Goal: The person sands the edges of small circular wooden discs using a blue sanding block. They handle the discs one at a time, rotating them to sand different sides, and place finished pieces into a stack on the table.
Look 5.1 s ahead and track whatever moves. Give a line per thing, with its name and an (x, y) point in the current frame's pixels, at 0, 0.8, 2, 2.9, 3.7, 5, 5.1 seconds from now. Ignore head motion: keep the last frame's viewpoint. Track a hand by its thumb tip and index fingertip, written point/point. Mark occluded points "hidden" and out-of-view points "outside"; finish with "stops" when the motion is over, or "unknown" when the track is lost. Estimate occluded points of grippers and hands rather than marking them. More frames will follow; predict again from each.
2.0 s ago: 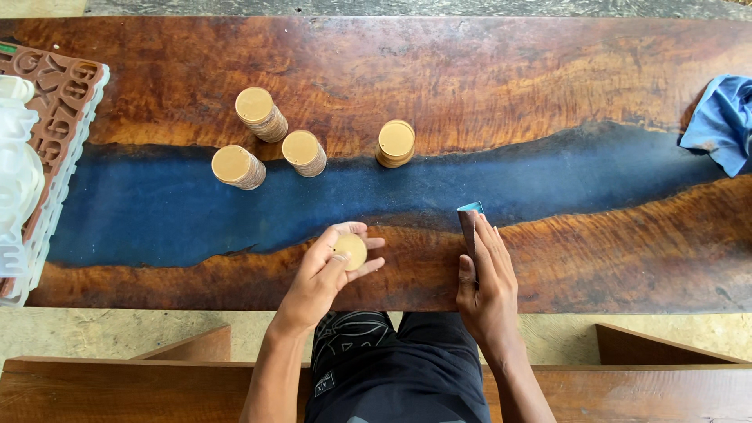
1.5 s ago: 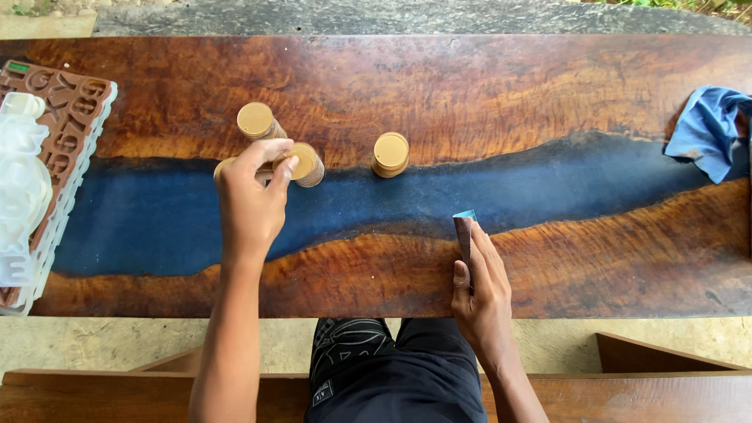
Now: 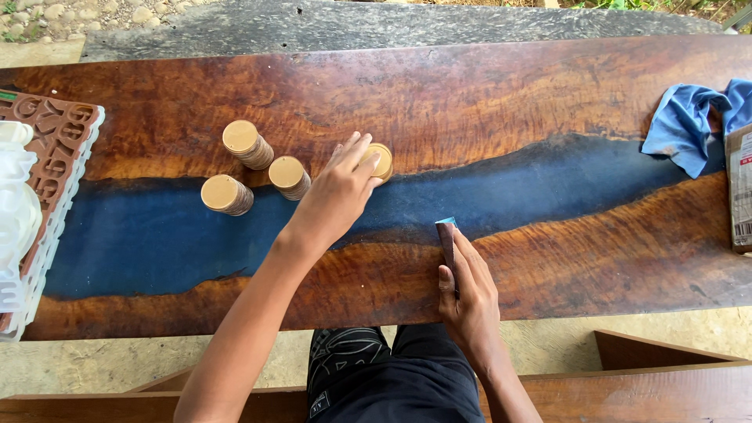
round wooden disc: (376, 160) (370, 161) (384, 262) (378, 262) (373, 266) (360, 260) (359, 259)
folded blue sandpaper: (448, 247) (449, 248) (448, 252) (444, 253) (429, 260) (362, 251) (383, 238)
left hand: (375, 183)/(378, 154) (375, 177)/(367, 152) (385, 281)/(392, 255) (370, 258)/(381, 239) (380, 275)/(372, 250) (356, 261)/(359, 265) (364, 260)/(362, 241)
right hand: (446, 266)/(445, 230) (446, 267)/(445, 231) (443, 265)/(440, 228) (440, 264)/(438, 232) (431, 284)/(429, 254) (364, 282)/(345, 252) (398, 272)/(366, 232)

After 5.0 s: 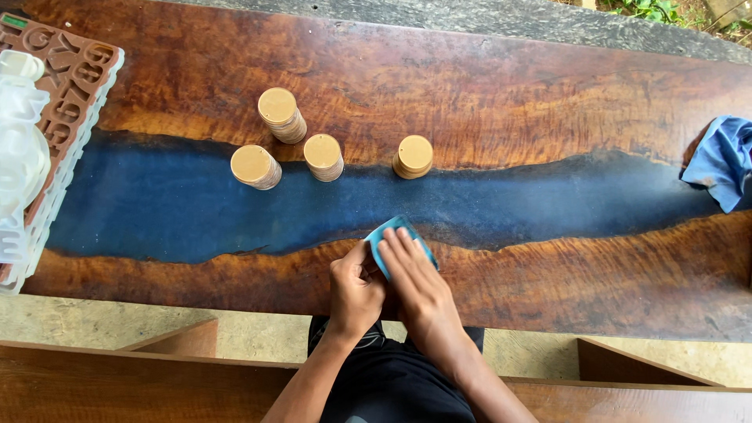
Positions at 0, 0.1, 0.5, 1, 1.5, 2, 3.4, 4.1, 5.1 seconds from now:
folded blue sandpaper: (399, 247) (419, 235) (426, 234) (408, 242) (423, 242) (403, 251) (419, 234) (415, 237) (418, 242)
left hand: (388, 255)/(391, 259) (398, 256)/(397, 235) (396, 255)/(397, 237) (392, 257)/(394, 239) (399, 256)/(399, 252) (394, 259)/(389, 270) (398, 258)/(380, 274) (392, 251)/(394, 235) (395, 254)/(395, 235)
right hand: (396, 278)/(382, 246) (429, 271)/(405, 228) (427, 261)/(411, 225) (409, 268)/(385, 240) (433, 282)/(411, 243) (418, 290)/(386, 255) (418, 271)/(409, 218) (425, 279)/(411, 226) (418, 280)/(402, 244)

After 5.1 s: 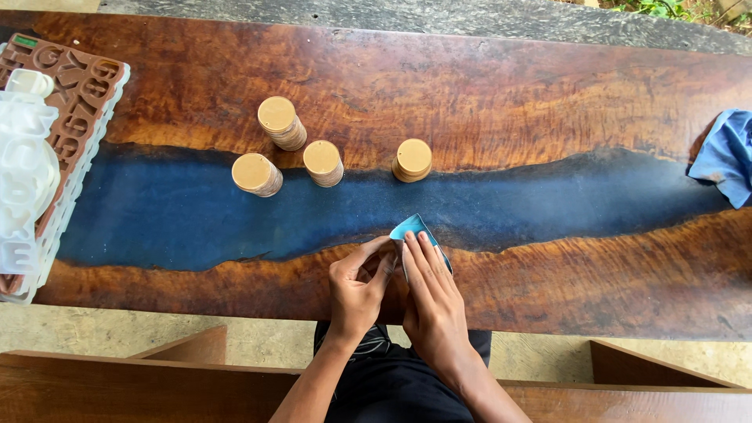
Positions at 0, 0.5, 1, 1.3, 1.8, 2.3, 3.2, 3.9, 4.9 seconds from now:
folded blue sandpaper: (418, 244) (408, 245) (401, 250) (417, 230) (397, 246) (402, 247) (415, 224) (406, 237) (402, 245)
left hand: (396, 256)/(396, 238) (393, 259)/(393, 273) (389, 258)/(388, 277) (399, 257)/(397, 238) (385, 261)/(388, 262) (389, 253)/(386, 241) (395, 255)/(387, 253) stops
right hand: (420, 282)/(402, 247) (413, 281)/(391, 247) (402, 284)/(386, 249) (415, 263)/(409, 221) (401, 278)/(386, 245) (407, 286)/(389, 249) (415, 264)/(405, 222) (424, 288)/(395, 242) (413, 284)/(389, 251)

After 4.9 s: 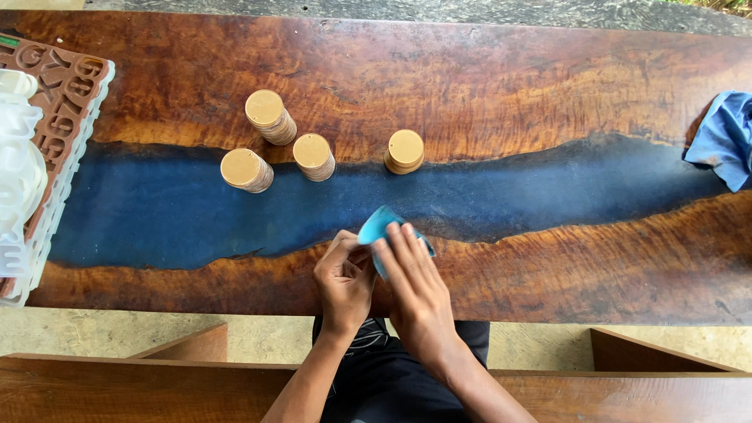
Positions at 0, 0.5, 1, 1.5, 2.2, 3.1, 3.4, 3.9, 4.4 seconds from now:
round wooden disc: hidden (376, 246) (380, 243) (390, 248) hidden hidden hidden (392, 249) hidden
folded blue sandpaper: (394, 237) (397, 228) (409, 221) (411, 219) (386, 243) (416, 241) (421, 243) (424, 239) (400, 254)
left hand: (381, 248)/(379, 248) (379, 251)/(368, 262) (381, 244)/(376, 221) (394, 247)/(388, 245) (379, 250)/(380, 260) (400, 249)/(392, 254) (398, 247)/(390, 253) (393, 247)/(384, 256) (383, 246)/(376, 258)
right hand: (406, 276)/(380, 244) (418, 281)/(386, 234) (417, 251)/(403, 217) (411, 256)/(398, 223) (393, 274)/(374, 245) (403, 259)/(388, 236) (415, 258)/(396, 226) (417, 260)/(404, 222) (385, 269)/(368, 245)

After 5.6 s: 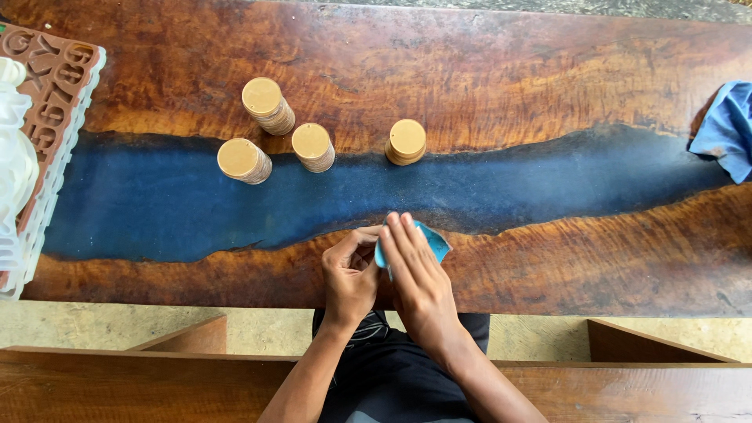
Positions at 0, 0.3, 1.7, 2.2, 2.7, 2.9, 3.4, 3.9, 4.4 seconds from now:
folded blue sandpaper: (411, 244) (432, 225) (413, 250) (408, 248) (420, 252) (447, 234) (427, 244) (443, 234) (402, 241)
left hand: (393, 241)/(391, 244) (394, 243)/(388, 238) (386, 244)/(377, 231) (386, 237)/(383, 227) (394, 242)/(392, 230) (394, 244)/(385, 229) (381, 234)/(376, 208) (376, 231)/(377, 207) (358, 229)/(378, 205)
right hand: (399, 261)/(379, 231) (425, 241)/(413, 205) (421, 276)/(391, 236) (393, 263)/(372, 235) (412, 265)/(383, 242) (443, 249)/(419, 218) (422, 258)/(397, 235) (436, 250)/(419, 222) (393, 257)/(367, 229)

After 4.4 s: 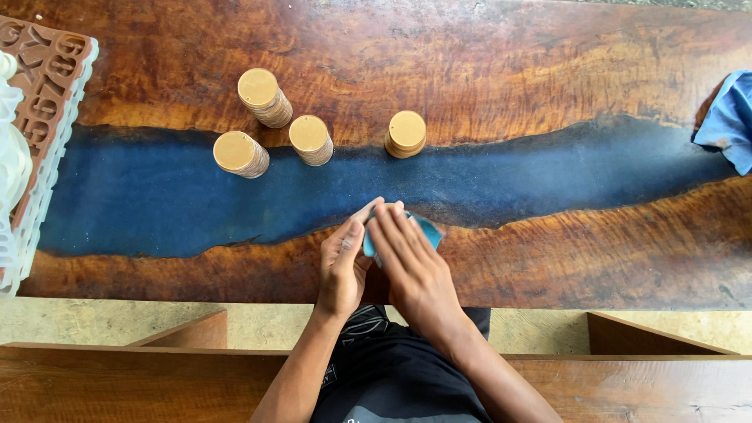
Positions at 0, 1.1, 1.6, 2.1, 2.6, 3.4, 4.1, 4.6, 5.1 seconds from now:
round wooden disc: hidden (380, 228) (386, 224) (388, 227) (389, 237) (342, 201) (307, 128) hidden hidden
folded blue sandpaper: (402, 235) (403, 249) (401, 248) (405, 253) (473, 224) stops
left hand: (357, 223)/(378, 199) (349, 223)/(380, 204) (347, 216)/(387, 200) (349, 215)/(390, 202) (397, 236)/(396, 209) (333, 190)/(349, 169) (324, 119)/(322, 116) (343, 129)/(333, 113) (419, 142)/(411, 110)
right hand: (392, 252)/(366, 224) (402, 267)/(369, 240) (389, 264)/(362, 242) (403, 269)/(367, 248) (469, 248)/(446, 209) (474, 252)/(451, 212) stops

